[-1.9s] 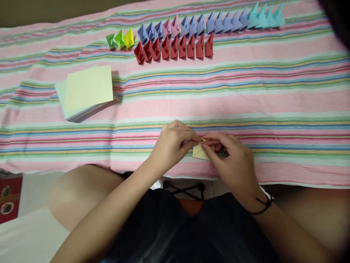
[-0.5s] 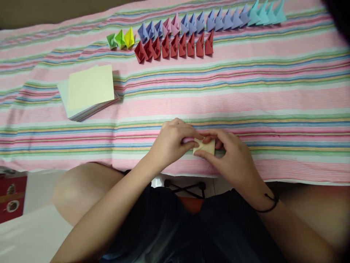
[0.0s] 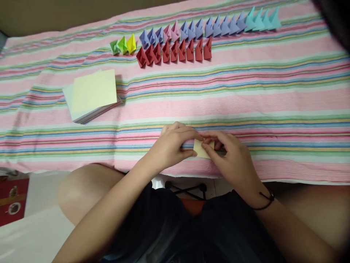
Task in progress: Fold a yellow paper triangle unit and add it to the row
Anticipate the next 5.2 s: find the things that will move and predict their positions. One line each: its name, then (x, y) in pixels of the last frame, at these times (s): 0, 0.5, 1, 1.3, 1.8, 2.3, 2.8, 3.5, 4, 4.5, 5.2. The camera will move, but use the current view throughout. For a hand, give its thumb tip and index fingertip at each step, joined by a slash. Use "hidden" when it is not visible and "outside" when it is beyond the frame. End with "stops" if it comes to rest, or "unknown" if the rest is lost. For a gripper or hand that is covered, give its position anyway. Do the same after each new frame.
pale yellow folded paper: (202, 149) (205, 146) (205, 148) (206, 148) (205, 148) (209, 146) (210, 153) (215, 148) (215, 150) (213, 150) (205, 152)
left hand: (197, 151)/(205, 142) (193, 155)/(202, 145) (194, 154)/(202, 145) (194, 154)/(202, 145) (195, 152)/(201, 145) (205, 145)/(205, 141) (206, 146)/(207, 134) (193, 129)/(205, 139) (196, 130)/(196, 137) (196, 132)/(199, 132) (197, 141)/(205, 145)
right hand: (205, 144)/(201, 135) (209, 152)/(205, 156) (216, 145)/(213, 151) (217, 147)/(211, 147) (218, 143)/(214, 137) (210, 149)/(213, 145) (207, 156)/(211, 139) (214, 152)/(220, 136) (213, 153)/(219, 137) (211, 154)/(217, 138) (215, 158)/(205, 157)

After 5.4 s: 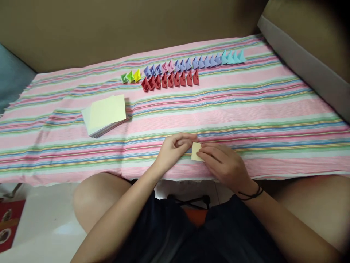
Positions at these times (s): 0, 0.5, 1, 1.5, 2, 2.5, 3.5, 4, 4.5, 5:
left hand: (194, 144)/(199, 140) (193, 155)/(199, 155) (193, 160)/(196, 157) (194, 154)/(196, 154) (191, 151)/(193, 153) (190, 152)/(193, 146) (193, 152)/(196, 148) (200, 155)/(199, 150) (202, 156)/(194, 146) (201, 150)/(198, 148)
right hand: (205, 158)/(195, 156) (208, 161)/(199, 159) (210, 160)/(203, 158) (206, 154)/(202, 152) (204, 151)/(203, 149) (204, 146)/(203, 150) (200, 149)/(204, 150) (198, 154)/(197, 150) (202, 152)/(201, 150) (202, 151)/(204, 148)

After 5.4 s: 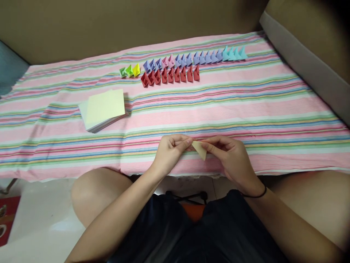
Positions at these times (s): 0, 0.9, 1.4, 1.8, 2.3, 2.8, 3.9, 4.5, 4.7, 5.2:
pale yellow folded paper: (200, 149) (200, 144) (203, 141) (201, 148) (197, 167) (199, 164) (197, 162) (201, 146) (202, 146) (197, 152)
left hand: (197, 139)/(197, 144) (206, 146)/(198, 159) (207, 151)/(196, 164) (206, 157)/(204, 169) (204, 148)/(194, 164) (200, 142)/(185, 156) (196, 141)/(181, 155) (207, 154)/(193, 165) (209, 157)/(195, 168) (207, 153)/(203, 157)
right hand: (202, 144)/(202, 143) (204, 142)/(206, 147) (206, 140)/(204, 146) (203, 148)/(204, 157) (198, 160)/(201, 165) (201, 158)/(205, 163) (198, 158)/(203, 163) (204, 145)/(206, 151) (204, 144)/(206, 150) (202, 148)/(202, 155)

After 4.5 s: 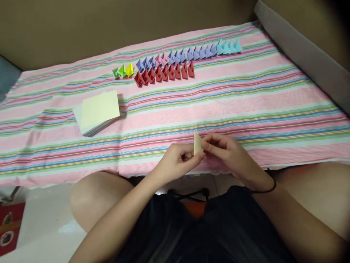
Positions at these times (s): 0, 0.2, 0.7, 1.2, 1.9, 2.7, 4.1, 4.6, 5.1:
pale yellow folded paper: (197, 145) (199, 145) (194, 151) (192, 152) (196, 145) stops
left hand: (204, 153)/(190, 165) (206, 156)/(192, 167) (204, 152)/(200, 156) (193, 141)/(197, 154) (195, 143)/(188, 137) (191, 141)/(190, 137) (196, 144)/(199, 139) (198, 145)/(199, 136) (197, 145)/(200, 134)
right hand: (200, 144)/(203, 150) (201, 142)/(203, 148) (199, 147)/(199, 154) (197, 148)/(198, 154) (201, 150)/(199, 143) (199, 151)/(197, 137) (205, 146)/(199, 142) (201, 144)/(199, 136) (203, 144)/(200, 136)

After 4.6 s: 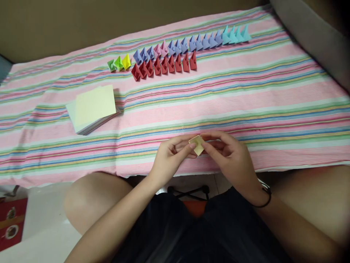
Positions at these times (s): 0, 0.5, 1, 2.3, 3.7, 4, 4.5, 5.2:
pale yellow folded paper: (197, 145) (198, 144) (194, 146) (199, 143) (194, 145) (193, 147) (195, 154) (199, 159)
left hand: (200, 146)/(201, 136) (199, 146)/(202, 133) (192, 145)/(194, 137) (194, 143)/(197, 138) (203, 153)/(201, 149) (204, 155)/(198, 155) (207, 154)/(196, 157) (204, 151)/(200, 160)
right hand: (204, 144)/(201, 136) (205, 145)/(202, 136) (200, 149)/(197, 140) (208, 139)/(202, 137) (203, 145)/(201, 149) (199, 149)/(198, 149) (198, 157)/(201, 158) (200, 151)/(207, 159)

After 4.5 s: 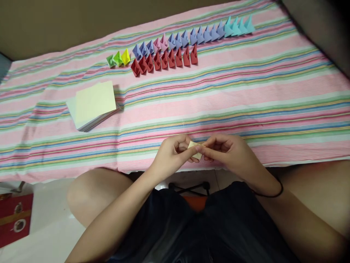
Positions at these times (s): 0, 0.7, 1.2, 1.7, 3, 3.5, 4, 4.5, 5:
pale yellow folded paper: (195, 150) (200, 154) (199, 142) (200, 151) (201, 149) (205, 152) (199, 143) (198, 148) (200, 147)
left hand: (207, 149)/(197, 152) (205, 146)/(200, 155) (198, 144)/(198, 139) (202, 147)/(199, 149) (209, 157)/(197, 147) (205, 150)/(199, 158) (209, 154)/(203, 160) (201, 146)/(197, 148) (200, 147)/(200, 146)
right hand: (199, 152)/(202, 154) (201, 146)/(207, 154) (204, 141)/(201, 139) (203, 144)/(199, 144) (199, 152)/(199, 151) (204, 142)/(200, 148) (204, 146)/(198, 147) (200, 146)/(198, 141) (205, 150)/(201, 146)

